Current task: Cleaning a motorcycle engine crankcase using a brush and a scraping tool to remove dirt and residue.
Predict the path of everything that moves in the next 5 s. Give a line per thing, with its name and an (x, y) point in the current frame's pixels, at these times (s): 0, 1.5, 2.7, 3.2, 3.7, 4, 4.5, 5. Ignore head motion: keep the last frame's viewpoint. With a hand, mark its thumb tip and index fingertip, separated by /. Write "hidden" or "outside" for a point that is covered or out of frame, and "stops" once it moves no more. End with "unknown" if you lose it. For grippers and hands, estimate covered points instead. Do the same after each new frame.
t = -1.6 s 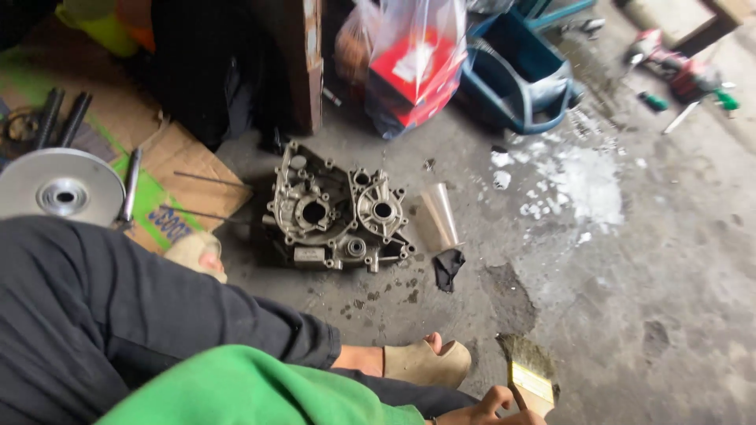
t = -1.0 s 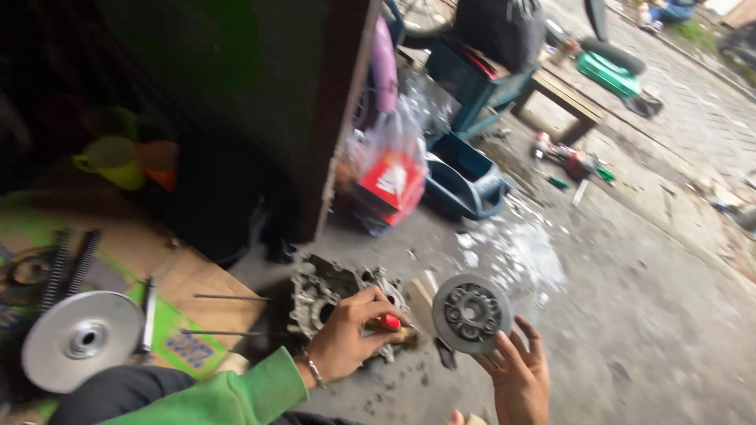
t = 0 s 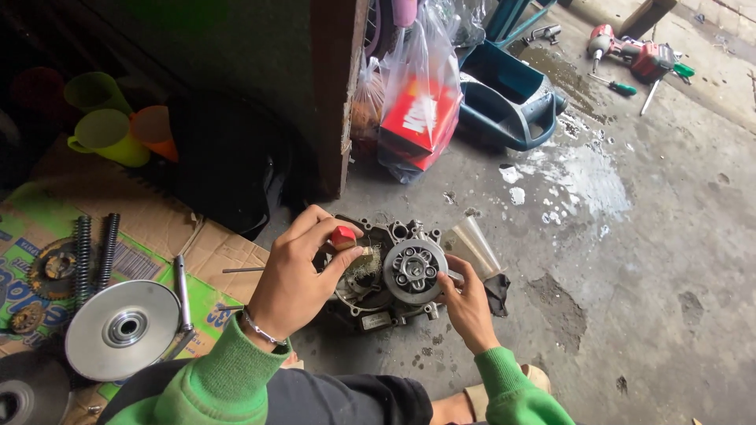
paintbrush with red-tipped wooden handle: (346, 246) (509, 261) (526, 262) (554, 254) (493, 267) (517, 264) (511, 255) (494, 276)
round grey metal flywheel: (415, 270) (429, 269) (422, 272) (414, 250) (417, 260) stops
left hand: (361, 248)/(359, 237) (399, 291)/(398, 277) (435, 288)/(417, 249) (409, 241)/(410, 227) (388, 231)/(427, 228) (371, 222)/(427, 225) (373, 224)/(431, 229) (376, 227)/(426, 228)
right hand: (439, 272)/(442, 258) (505, 261)/(500, 259) (529, 255)/(522, 259) (567, 256)/(551, 245) (500, 270)/(487, 255) (512, 268)/(500, 255) (508, 264)/(502, 243) (497, 276)/(484, 265)

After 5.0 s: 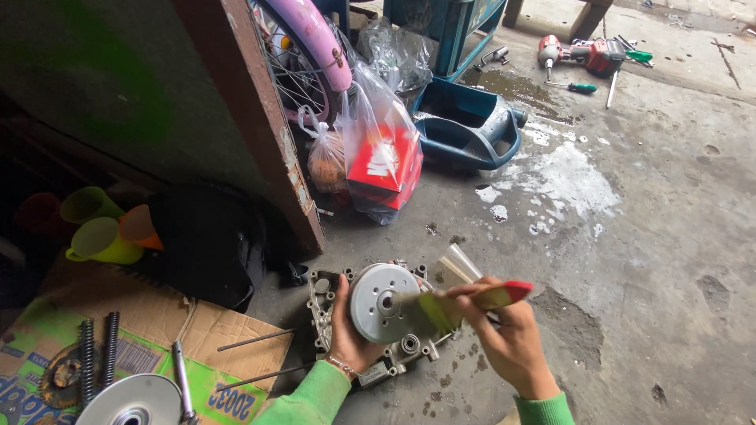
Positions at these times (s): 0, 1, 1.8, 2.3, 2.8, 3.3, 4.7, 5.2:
paintbrush with red-tipped wooden handle: (459, 306) (436, 331) (416, 361) (391, 322) (365, 297) (355, 313) stops
round grey metal flywheel: (385, 302) (320, 267) (323, 269) (300, 266) (291, 254) (277, 264) (299, 259) (288, 256)
left hand: (341, 279)/(395, 269) (268, 257)/(318, 226) (272, 260)/(326, 230) (248, 256)/(296, 219) (237, 248)/(290, 206) (222, 260)/(272, 217) (241, 257)/(287, 215) (232, 262)/(286, 218)
right hand: (461, 305)/(449, 296) (428, 333)/(430, 328) (405, 360)/(418, 375) (388, 317)/(388, 310) (349, 302)/(355, 306) (347, 309)/(349, 316) (345, 302)/(352, 311) (343, 313)/(348, 312)

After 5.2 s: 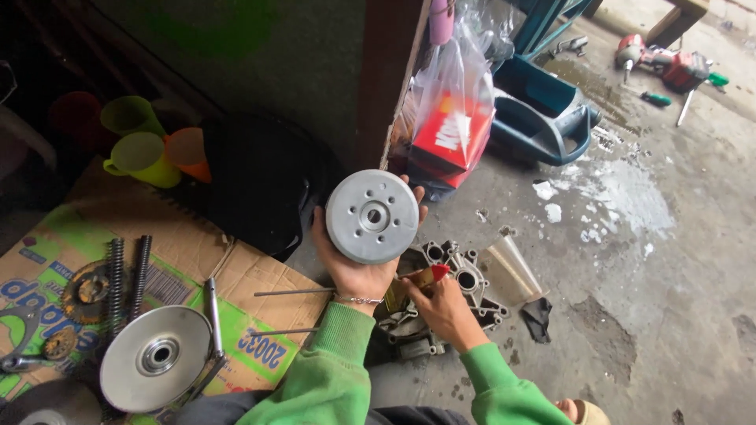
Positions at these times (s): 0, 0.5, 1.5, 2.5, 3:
paintbrush with red-tipped wooden handle: (412, 283) (414, 290) (413, 297) (530, 315) (601, 368)
round grey metal flywheel: (372, 216) (385, 225) (393, 226) (378, 230) (403, 260)
left hand: (315, 210)/(375, 175) (330, 215)/(394, 179) (343, 217)/(407, 185) (322, 221)/(384, 183) (342, 235)/(411, 208)
right hand: (401, 285)/(402, 285) (408, 285)/(418, 305) (408, 290)/(425, 306) (531, 319)/(523, 311) (606, 379)/(583, 350)

